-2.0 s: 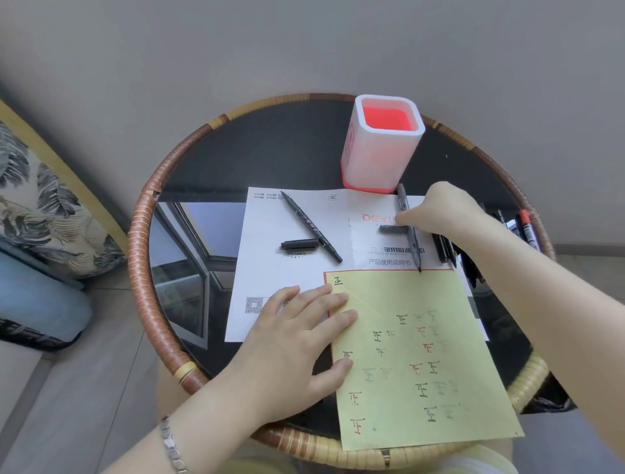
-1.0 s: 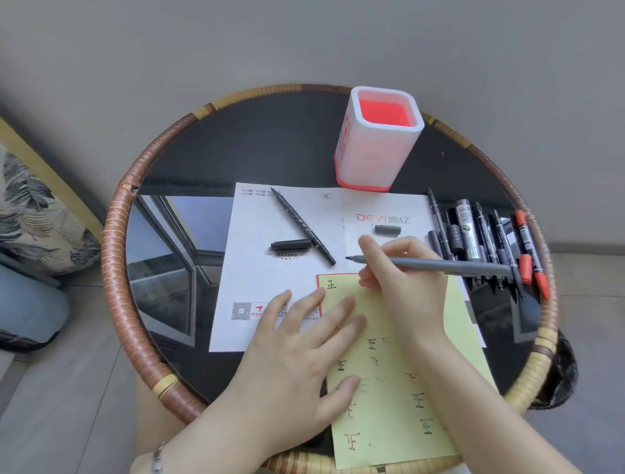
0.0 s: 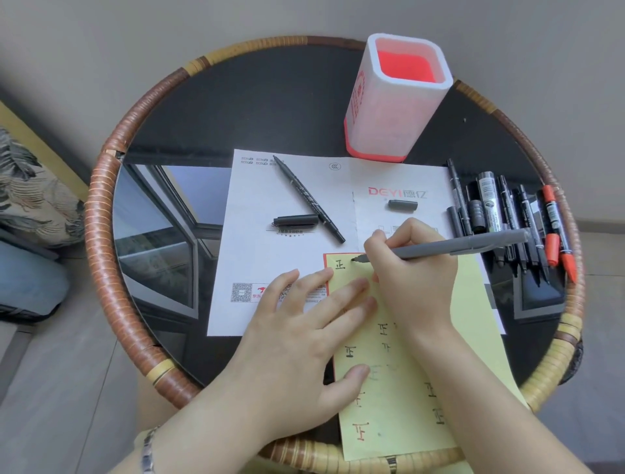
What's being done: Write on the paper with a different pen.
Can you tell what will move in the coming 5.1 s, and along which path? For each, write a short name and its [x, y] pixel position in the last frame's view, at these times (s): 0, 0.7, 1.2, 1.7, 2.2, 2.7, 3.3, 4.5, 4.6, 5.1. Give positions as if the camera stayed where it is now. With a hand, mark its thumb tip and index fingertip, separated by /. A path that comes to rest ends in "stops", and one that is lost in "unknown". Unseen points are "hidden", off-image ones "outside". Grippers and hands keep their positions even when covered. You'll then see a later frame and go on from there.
gray pen: [442, 247] [446, 248] [446, 248] [443, 248] [463, 248] [455, 218] [404, 192] stops
thin black pen: [460, 198] [460, 198] [460, 198] [460, 198] [460, 198] [460, 200] [460, 201] [402, 249] [402, 248] [435, 216]
black pen cap: [455, 222] [455, 222] [455, 222] [455, 222] [455, 222] [455, 222] [455, 222] [429, 216] [429, 215] [435, 214]
right hand: [374, 232]/[393, 262] [376, 240]/[398, 266] [376, 237]/[397, 265] [373, 241]/[396, 268] [390, 239]/[413, 262] [427, 205]/[419, 181] [471, 179]/[457, 170] [405, 271]/[384, 241] [416, 266]/[387, 238] [427, 225]/[411, 215]

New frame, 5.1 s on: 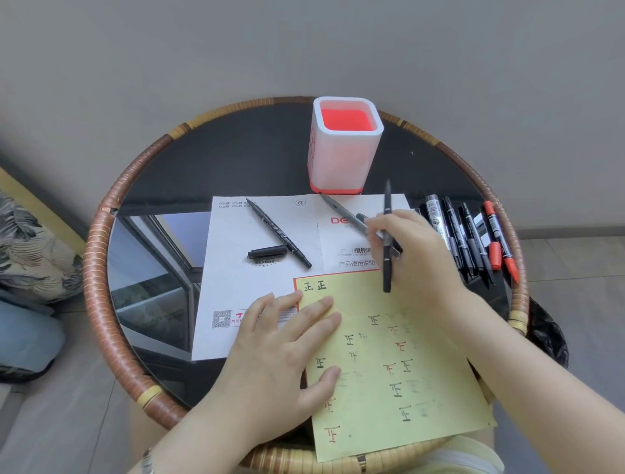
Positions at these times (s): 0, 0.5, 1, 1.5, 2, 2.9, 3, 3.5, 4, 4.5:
thin black pen: [388, 237] [407, 264] [401, 261] [397, 263] [395, 262] [393, 262] [395, 263] [406, 261] [426, 245] [397, 224]
left hand: [338, 371]/[337, 326] [345, 374]/[337, 326] [347, 374]/[339, 323] [347, 374]/[338, 323] [347, 375]/[338, 325] [347, 374]/[339, 325] [347, 374]/[339, 325] [346, 374]/[339, 326] [356, 376]/[349, 331] [356, 374]/[349, 331]
right hand: [380, 245]/[366, 237] [371, 234]/[354, 245] [353, 251]/[366, 277] [346, 254]/[359, 277] [349, 257]/[362, 278] [346, 263]/[363, 283] [347, 264]/[366, 283] [358, 260]/[373, 279] [395, 233]/[394, 222] [445, 205]/[421, 196]

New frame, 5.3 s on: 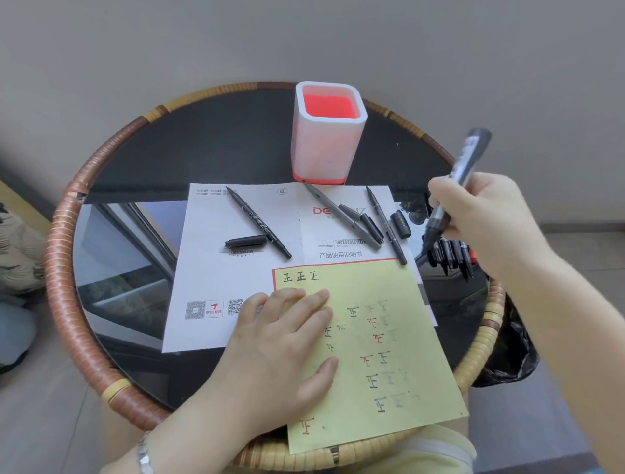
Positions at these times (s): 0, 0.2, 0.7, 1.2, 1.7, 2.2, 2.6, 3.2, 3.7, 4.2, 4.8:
thick silver and black marker: [453, 193] [441, 212] [387, 249] [376, 248] [380, 248] [380, 251] [418, 250] [414, 232] stops
black marker pen: [417, 219] [417, 219] [417, 219] [417, 219] [417, 219] [417, 219] [417, 219] [417, 219] [417, 219] [446, 226] [418, 241]
left hand: [336, 361]/[328, 323] [335, 358]/[330, 314] [335, 359]/[331, 314] [336, 359]/[332, 314] [335, 358]/[331, 313] [335, 358]/[331, 314] [335, 358]/[331, 314] [335, 348]/[330, 315] [336, 346]/[330, 313] [335, 348]/[331, 314] [345, 355]/[341, 317]
right hand: [426, 182]/[425, 200] [394, 195]/[403, 214] [348, 241]/[368, 259] [340, 246]/[359, 263] [343, 245]/[362, 263] [342, 251]/[362, 268] [371, 230]/[384, 251] [418, 236]/[398, 217] [462, 217]/[449, 205] [428, 216]/[447, 229] [368, 219]/[361, 234]

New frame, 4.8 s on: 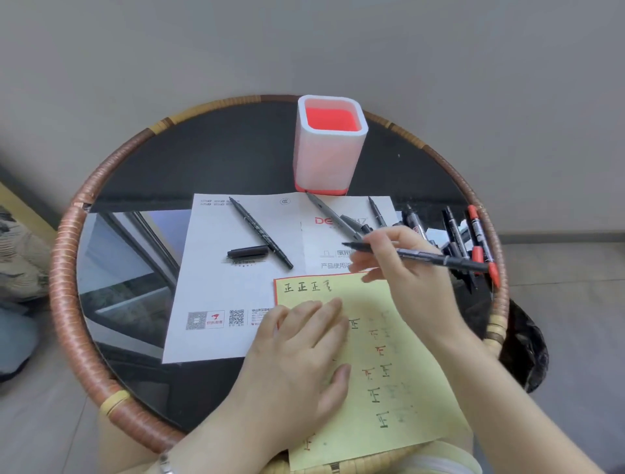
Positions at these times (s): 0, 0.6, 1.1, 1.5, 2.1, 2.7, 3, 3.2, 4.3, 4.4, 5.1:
black marker pen: [418, 256] [399, 264] [398, 263] [398, 263] [398, 263] [399, 262] [398, 263] [406, 261] [450, 261] stops
black marker pen: [458, 244] [458, 244] [458, 244] [458, 244] [458, 244] [458, 244] [458, 244] [458, 244] [458, 244] [458, 244] [476, 236]
left hand: [346, 368]/[342, 329] [347, 367]/[345, 331] [347, 367]/[343, 331] [347, 367]/[344, 330] [346, 366]/[343, 329] [347, 366]/[342, 330] [347, 366]/[343, 329] [347, 366]/[343, 329] [361, 365]/[359, 330] stops
right hand: [369, 231]/[362, 245] [357, 255]/[367, 280] [352, 254]/[361, 277] [356, 254]/[364, 276] [355, 261]/[366, 280] [352, 259]/[364, 279] [351, 264]/[365, 284] [360, 266]/[374, 282] [464, 245]/[441, 238] [470, 237]/[449, 232] [462, 209]/[461, 212]

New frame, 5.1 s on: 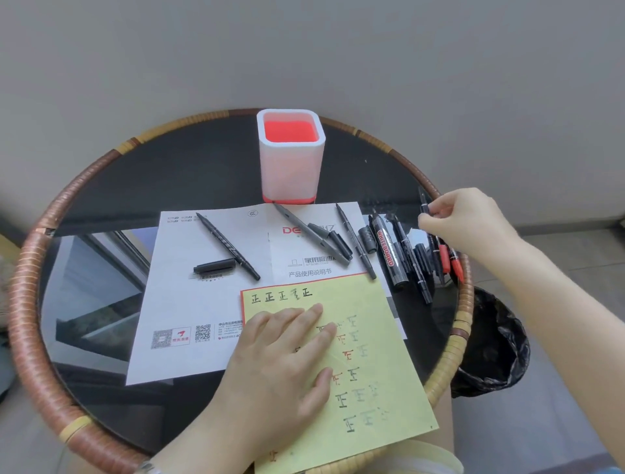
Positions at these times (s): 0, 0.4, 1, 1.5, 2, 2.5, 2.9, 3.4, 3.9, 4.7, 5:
black marker pen: [432, 236] [390, 246] [383, 269] [372, 271] [370, 270] [372, 270] [372, 270] [373, 271] [371, 271] [391, 272] [381, 287]
right hand: [420, 210]/[422, 213] [372, 221]/[383, 239] [338, 258]/[354, 277] [333, 265]/[348, 281] [331, 263]/[346, 281] [334, 265]/[350, 281] [333, 272]/[349, 284] [336, 269]/[350, 282] [332, 273]/[349, 285] [348, 258]/[358, 273] [352, 261]/[355, 255]

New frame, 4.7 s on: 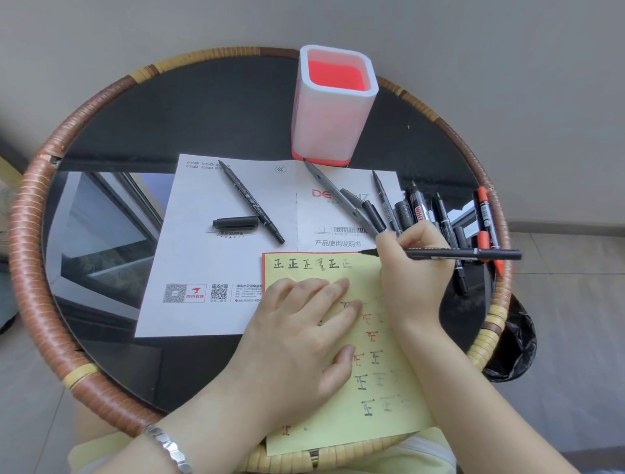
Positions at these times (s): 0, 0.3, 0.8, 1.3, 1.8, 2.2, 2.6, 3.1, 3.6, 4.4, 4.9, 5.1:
black marker pen: [441, 254] [428, 270] [482, 246] [471, 249] stops
red marker pen: [491, 231] [491, 231] [491, 231] [491, 229] [503, 188] [453, 227] [443, 243] [435, 244] [432, 244] stops
left hand: [350, 348]/[353, 312] [364, 351]/[351, 316] [366, 352]/[364, 312] stops
right hand: [385, 233]/[396, 251] [393, 236]/[398, 230] [491, 241]/[470, 221] [486, 216]/[492, 202] [484, 184]/[486, 190] [399, 202]/[386, 214] [375, 214]/[383, 243] [378, 229]/[383, 254] [377, 231]/[383, 255] [377, 237]/[386, 260] stops

